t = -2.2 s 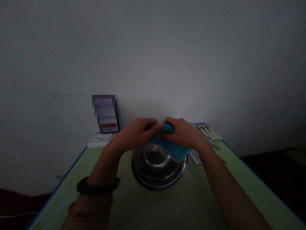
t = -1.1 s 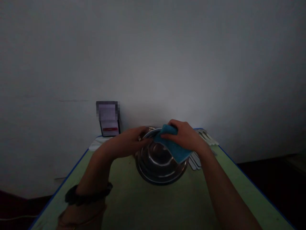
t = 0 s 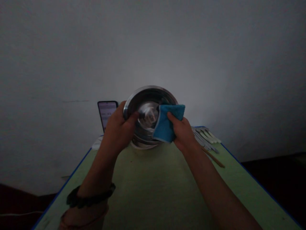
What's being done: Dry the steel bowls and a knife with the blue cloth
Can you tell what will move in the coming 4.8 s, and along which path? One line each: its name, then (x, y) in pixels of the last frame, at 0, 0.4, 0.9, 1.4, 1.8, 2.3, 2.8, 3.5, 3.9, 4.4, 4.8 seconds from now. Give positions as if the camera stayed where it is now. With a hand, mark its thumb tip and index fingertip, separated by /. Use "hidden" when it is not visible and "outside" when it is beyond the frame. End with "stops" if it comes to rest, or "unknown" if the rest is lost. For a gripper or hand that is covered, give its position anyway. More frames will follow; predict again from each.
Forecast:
steel bowl: (150, 115) (155, 128) (156, 149) (159, 159) (159, 160) (160, 154) (159, 157) (155, 137) (151, 153) (150, 127) (149, 120)
blue cloth: (168, 123) (173, 128) (171, 139) (167, 140) (166, 141) (171, 135) (171, 139) (171, 131) (166, 138) (166, 128) (164, 130)
left hand: (139, 112)/(138, 108) (146, 125)/(143, 127) (151, 139)/(149, 145) (155, 145)/(157, 147) (156, 146)/(157, 148) (157, 132)/(153, 140) (153, 132)/(152, 137) (145, 120)/(145, 125) (150, 128)/(150, 133) (145, 113)/(148, 104) (138, 113)/(136, 99)
right hand: (167, 113)/(164, 114) (168, 125)/(166, 122) (166, 135)/(164, 136) (166, 142)/(162, 143) (166, 143)/(162, 145) (159, 130)/(162, 129) (160, 130)/(163, 131) (165, 123)/(165, 122) (158, 131)/(158, 131) (164, 117)/(165, 124) (162, 123)/(161, 124)

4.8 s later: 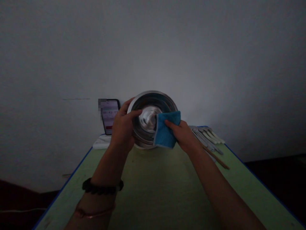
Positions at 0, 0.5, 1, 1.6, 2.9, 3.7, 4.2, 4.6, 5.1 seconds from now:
steel bowl: (152, 118) (158, 149) (156, 130) (156, 130) (151, 142) (158, 151) (155, 135) (160, 127) (155, 165)
blue cloth: (167, 129) (177, 136) (175, 123) (174, 126) (168, 137) (170, 140) (169, 131) (173, 130) (170, 151)
left hand: (141, 110)/(138, 96) (164, 130)/(174, 114) (149, 120)/(152, 107) (147, 119)/(151, 105) (153, 118)/(154, 120) (155, 134)/(150, 144) (150, 120)/(152, 123) (155, 119)/(153, 116) (155, 143)/(155, 145)
right hand: (165, 121)/(164, 122) (167, 128)/(167, 130) (172, 113)/(173, 117) (171, 115)/(175, 113) (166, 124)/(170, 123) (167, 131)/(167, 131) (169, 122)/(173, 126) (173, 121)/(176, 124) (165, 146)/(164, 142)

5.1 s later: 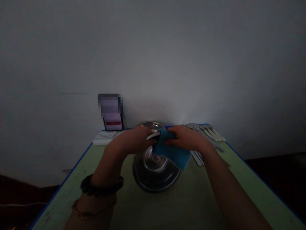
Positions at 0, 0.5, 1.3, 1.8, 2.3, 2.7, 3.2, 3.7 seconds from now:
steel bowl: (157, 162) (156, 141) (162, 152) (157, 138) (160, 154) (160, 158) (160, 159) (164, 137)
blue cloth: (171, 149) (172, 134) (170, 134) (174, 134) (172, 140) (172, 143) (174, 146) (172, 117)
left hand: (156, 140)/(157, 142) (156, 119)/(155, 121) (157, 135)/(155, 142) (152, 124)/(150, 132) (157, 136)/(150, 146) (158, 138)/(155, 141) (156, 138)/(154, 142) (156, 120)/(153, 127)
right hand: (167, 143)/(166, 140) (169, 125)/(174, 132) (167, 131)/(169, 131) (171, 127)/(175, 131) (169, 135)/(170, 134) (169, 139)/(167, 138) (169, 141)/(170, 140) (173, 113)/(176, 117)

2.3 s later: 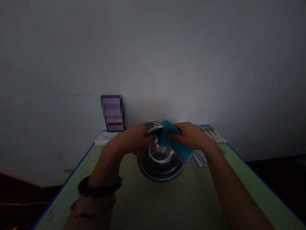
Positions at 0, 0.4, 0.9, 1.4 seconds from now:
steel bowl: (161, 155) (161, 159) (161, 160) (166, 137)
blue cloth: (174, 141) (174, 144) (175, 146) (174, 117)
left hand: (158, 137)/(151, 146) (159, 139)/(156, 142) (157, 138)/(156, 143) (157, 120)/(154, 128)
right hand: (170, 136)/(171, 135) (170, 140)/(168, 139) (170, 141)/(171, 141) (174, 113)/(177, 117)

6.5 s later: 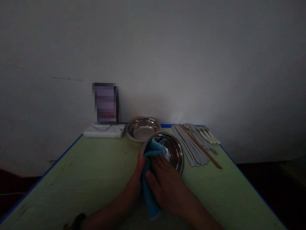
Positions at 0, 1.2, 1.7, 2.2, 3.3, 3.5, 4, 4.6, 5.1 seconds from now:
steel bowl: hidden (152, 153) (150, 152) (157, 160) (155, 158) (157, 159) (157, 161) (157, 163) (158, 167)
blue cloth: (151, 172) (162, 152) (160, 148) (165, 156) (160, 154) (164, 153) (163, 153) (161, 162) (165, 161)
right hand: (146, 174)/(145, 156) (164, 166)/(154, 160) (171, 156)/(172, 143) (171, 154)/(172, 145) (168, 153)/(169, 140) (157, 162)/(158, 149) (150, 176)/(140, 164) (167, 153)/(176, 135) (171, 149)/(172, 145)

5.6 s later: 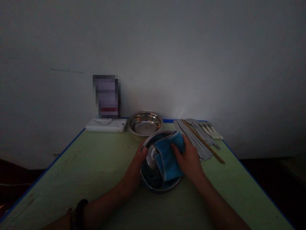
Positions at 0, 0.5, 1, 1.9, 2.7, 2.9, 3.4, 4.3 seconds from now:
steel bowl: (162, 161) (161, 159) (157, 153) (158, 152) (162, 150) (163, 145) (163, 147) (163, 149)
blue cloth: (169, 156) (169, 156) (168, 154) (168, 152) (177, 144) (180, 142) (179, 143) (178, 143)
left hand: (145, 147)/(152, 142) (144, 145)/(151, 141) (139, 143)/(147, 140) (143, 149)/(143, 136) (152, 150)/(154, 144) (152, 152)/(150, 136) (153, 150)/(155, 141) (153, 152)/(155, 144)
right hand: (175, 144)/(175, 138) (174, 144)/(175, 138) (171, 146)/(169, 144) (173, 143)/(172, 149) (181, 142)/(181, 138) (184, 144)/(183, 134) (182, 144)/(181, 132) (181, 139)/(182, 136)

